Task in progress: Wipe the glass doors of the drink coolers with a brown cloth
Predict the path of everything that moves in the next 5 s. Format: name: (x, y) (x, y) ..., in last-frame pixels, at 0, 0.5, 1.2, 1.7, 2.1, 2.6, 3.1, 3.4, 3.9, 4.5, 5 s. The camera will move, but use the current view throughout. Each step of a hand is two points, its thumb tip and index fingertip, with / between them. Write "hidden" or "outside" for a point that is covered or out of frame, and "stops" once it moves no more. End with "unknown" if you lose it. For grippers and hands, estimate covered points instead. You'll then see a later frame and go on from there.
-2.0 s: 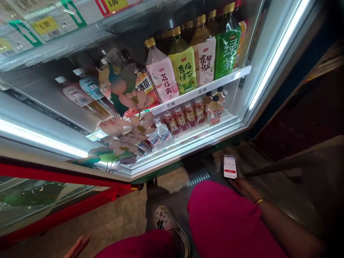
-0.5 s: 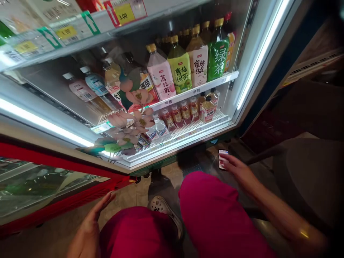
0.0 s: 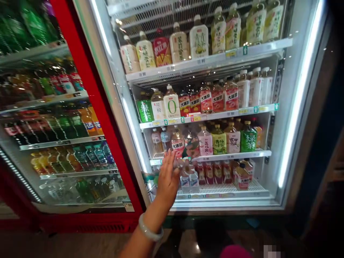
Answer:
brown cloth: hidden (196, 158) (159, 137) (156, 158) (160, 143) (170, 141) (171, 144) (177, 139) (182, 140) (186, 147) (191, 145)
left hand: (177, 171)/(174, 152) (155, 145)/(150, 130) (150, 140)/(156, 134) (151, 138)/(157, 141) (152, 137)/(162, 138) (154, 146)/(149, 130) (158, 145)/(150, 132) (158, 144)/(149, 132) (166, 145)/(156, 134) (171, 146)/(161, 135) (175, 147)/(169, 135)

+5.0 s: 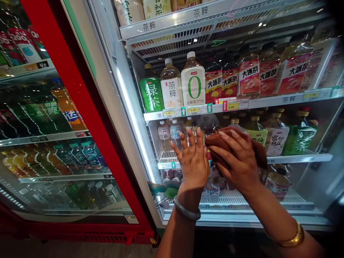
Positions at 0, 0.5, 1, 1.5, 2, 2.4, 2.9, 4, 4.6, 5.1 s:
brown cloth: (236, 149) (257, 144) (269, 143) (268, 146) (270, 149) (281, 151) (287, 148) (312, 144) (315, 140) (332, 138)
left hand: (202, 149)/(199, 131) (213, 148)/(211, 130) (222, 149)/(221, 130) (237, 150)/(232, 129) (243, 152)/(241, 130) (249, 149)/(248, 129) (255, 150)/(257, 129) (264, 148)/(267, 127) (276, 151)/(282, 131) (286, 153)/(292, 132)
right hand: (217, 155)/(214, 145) (231, 151)/(233, 140) (244, 148)/(249, 134) (246, 152)/(250, 138) (252, 152)/(253, 139) (260, 153)/(264, 139) (270, 152)/(269, 139) (292, 147)/(307, 129) (294, 146)/(304, 131) (297, 145)/(313, 130)

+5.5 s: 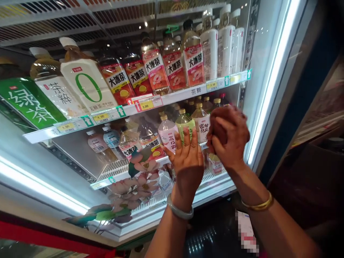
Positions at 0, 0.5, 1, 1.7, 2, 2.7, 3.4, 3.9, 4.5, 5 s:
brown cloth: (225, 128) (234, 125) (240, 123) (244, 121) (247, 124) (251, 131) (252, 133) (245, 139) (239, 137) (223, 146)
left hand: (197, 148)/(195, 130) (209, 136)/(206, 115) (224, 130)/(222, 108) (231, 133)/(225, 113) (233, 133)/(228, 114) (233, 137)/(230, 120) (231, 145)/(229, 126) (230, 146)/(228, 128) (220, 149)/(217, 134) (208, 154)/(205, 138)
right hand: (213, 136)/(217, 122) (218, 134)/(222, 118) (227, 132)/(227, 119) (233, 133)/(236, 120) (238, 132)/(240, 120) (239, 136)/(245, 123) (239, 140)/(249, 126) (236, 143)/(243, 129) (226, 146)/(232, 133) (213, 150)/(215, 137)

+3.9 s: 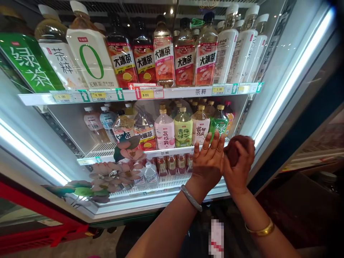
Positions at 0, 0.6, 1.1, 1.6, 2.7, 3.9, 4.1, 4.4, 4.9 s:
brown cloth: (237, 150) (231, 147) (213, 152) (184, 155) (158, 162) (127, 170) (125, 167) (106, 178) (78, 170)
left hand: (220, 153)/(222, 136) (209, 155)/(210, 139) (196, 156)/(197, 140) (170, 160)/(168, 143) (148, 163)/(143, 146) (114, 171)/(105, 151) (103, 171)/(90, 153) (83, 174)/(64, 155) (64, 175)/(40, 156)
right hand: (227, 152)/(238, 139) (217, 153)/(225, 141) (202, 154)/(207, 141) (178, 157)/(184, 142) (153, 166)/(149, 153) (123, 171)/(111, 160) (119, 166)/(109, 152) (101, 178)/(83, 169) (76, 171)/(51, 162)

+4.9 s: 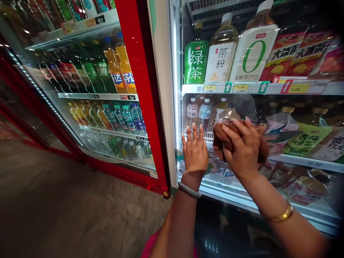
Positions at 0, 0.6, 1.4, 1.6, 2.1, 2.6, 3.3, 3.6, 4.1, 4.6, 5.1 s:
brown cloth: (238, 143) (211, 146) (227, 161) (229, 168) (271, 167) (295, 172) (298, 181) (289, 182) (296, 185) (318, 188) outside
left hand: (201, 144)/(200, 126) (190, 146)/(186, 129) (201, 167)/(200, 152) (203, 170)/(203, 155) (223, 172)/(225, 156) (246, 178)/(251, 161) (264, 182)/(266, 163) (277, 185)/(270, 163) (285, 186)/(281, 164) (294, 190)/(299, 170) (304, 195)/(317, 177)
right hand: (222, 143)/(219, 132) (200, 150)/(196, 141) (215, 168)/(208, 161) (222, 172)/(211, 167) (249, 173)/(244, 165) (275, 180)/(269, 169) (294, 190)/(282, 180) (290, 191)/(282, 178) (301, 193)/(294, 180) (318, 195)/(317, 178) outside

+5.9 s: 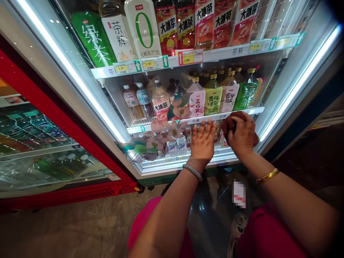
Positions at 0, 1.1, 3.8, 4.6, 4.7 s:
brown cloth: (235, 128) (232, 129) (289, 88) (320, 33) (325, 31)
left hand: (210, 140)/(214, 124) (214, 138)/(218, 123) (272, 91)/(290, 68) (270, 62)/(299, 24) (270, 57)/(300, 16)
right hand: (226, 131)/(227, 119) (220, 130)/(221, 116) (277, 87)/(297, 76) (295, 40)/(330, 1) (302, 32)/outside

